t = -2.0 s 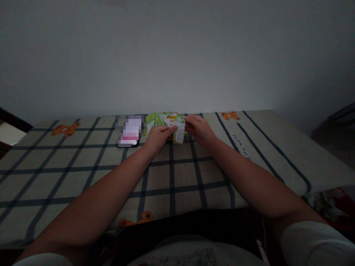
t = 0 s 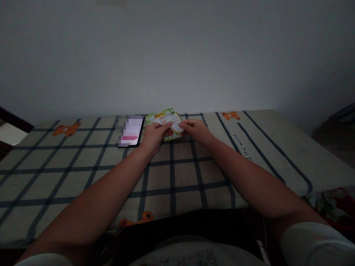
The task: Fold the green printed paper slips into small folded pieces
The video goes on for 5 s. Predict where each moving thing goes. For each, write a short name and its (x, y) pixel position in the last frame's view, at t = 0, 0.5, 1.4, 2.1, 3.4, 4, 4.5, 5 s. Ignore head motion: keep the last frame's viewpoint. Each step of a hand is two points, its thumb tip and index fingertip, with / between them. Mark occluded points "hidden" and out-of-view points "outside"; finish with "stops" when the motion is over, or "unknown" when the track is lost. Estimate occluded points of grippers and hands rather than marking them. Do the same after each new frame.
green printed paper slip: (168, 123) (166, 121) (165, 120) (167, 122) (169, 123) (169, 125) (173, 137) (173, 144)
left hand: (174, 123)/(171, 124) (172, 121)/(170, 122) (167, 117)/(166, 122) (169, 118)/(168, 124) (171, 121)/(168, 130) (172, 123)/(176, 128) (180, 132)/(182, 125) (178, 130)/(177, 131)
right hand: (177, 125)/(177, 127) (177, 127)/(176, 127) (176, 128)/(180, 134) (176, 128)/(181, 134) (180, 119)/(181, 125) (181, 122)/(181, 124) (184, 121)/(180, 115) (179, 128)/(177, 121)

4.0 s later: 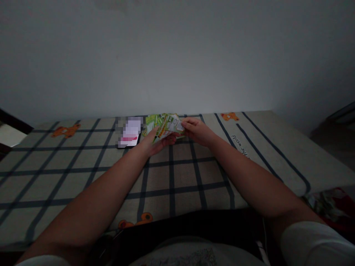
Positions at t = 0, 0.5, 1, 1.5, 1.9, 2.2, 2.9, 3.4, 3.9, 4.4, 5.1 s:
green printed paper slip: (169, 126) (173, 137) (172, 145) (171, 148) (171, 149) (172, 147) (172, 146) (173, 144) (172, 145) (173, 143) (173, 143)
left hand: (172, 124)/(175, 129) (180, 133)/(181, 126) (177, 130)/(176, 132) unknown
right hand: (180, 123)/(181, 125) (183, 122)/(179, 116) (178, 129)/(176, 122) (177, 131)/(178, 132) (177, 133)/(179, 133) (176, 131)/(176, 130) stops

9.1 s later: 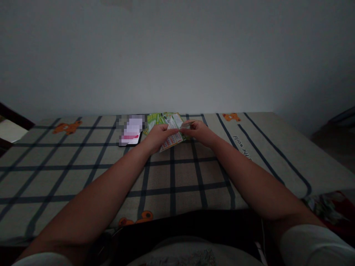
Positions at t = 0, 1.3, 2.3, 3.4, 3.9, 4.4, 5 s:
narrow printed paper strip: hidden hidden (188, 120) (181, 120) (182, 121) (183, 127) (183, 123)
left hand: (179, 130)/(176, 133) (180, 131)/(178, 132) (181, 132)/(181, 123) unknown

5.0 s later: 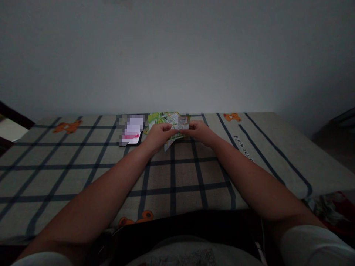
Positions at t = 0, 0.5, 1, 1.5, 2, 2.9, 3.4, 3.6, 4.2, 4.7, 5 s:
green printed paper slip: (174, 134) (174, 133) (174, 135) (174, 134) (174, 133) (174, 133) (175, 128) (171, 126) (174, 124) (177, 124) (177, 125)
narrow printed paper strip: (184, 123) (183, 120) (184, 131) (182, 124) (181, 124) (181, 130) (190, 116) (204, 106) (194, 119) (195, 121) (192, 122)
left hand: (180, 131)/(178, 132) (181, 132)/(180, 128) (179, 131)/(178, 128) (181, 131)/(176, 125) (182, 133)/(175, 127) (178, 135)/(172, 127) (178, 128)/(173, 122) (176, 126)/(173, 119) (183, 126)/(176, 122) (174, 124)/(175, 119) (177, 124)/(175, 120)

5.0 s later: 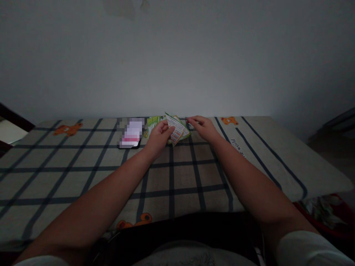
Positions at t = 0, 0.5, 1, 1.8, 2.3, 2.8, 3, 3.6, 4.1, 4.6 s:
green printed paper slip: (176, 129) (177, 126) (177, 127) (184, 122) (184, 122) (175, 123) (174, 121) (174, 123) (172, 122) (173, 119)
left hand: (176, 128)/(174, 124) (175, 128)/(169, 116) (177, 128)/(174, 119) (175, 142)/(178, 133) (175, 137)/(171, 131) (169, 123)/(171, 126) (167, 120)/(169, 122) (162, 119)/(167, 119) stops
right hand: (188, 121)/(184, 121) (181, 129)/(183, 131) (182, 127)/(184, 130) (190, 120)/(192, 122) (188, 120)/(191, 123) (184, 124)/(188, 126) (185, 121)/(189, 124) (186, 123)/(183, 122) (183, 129)/(180, 123) (184, 125)/(182, 128)

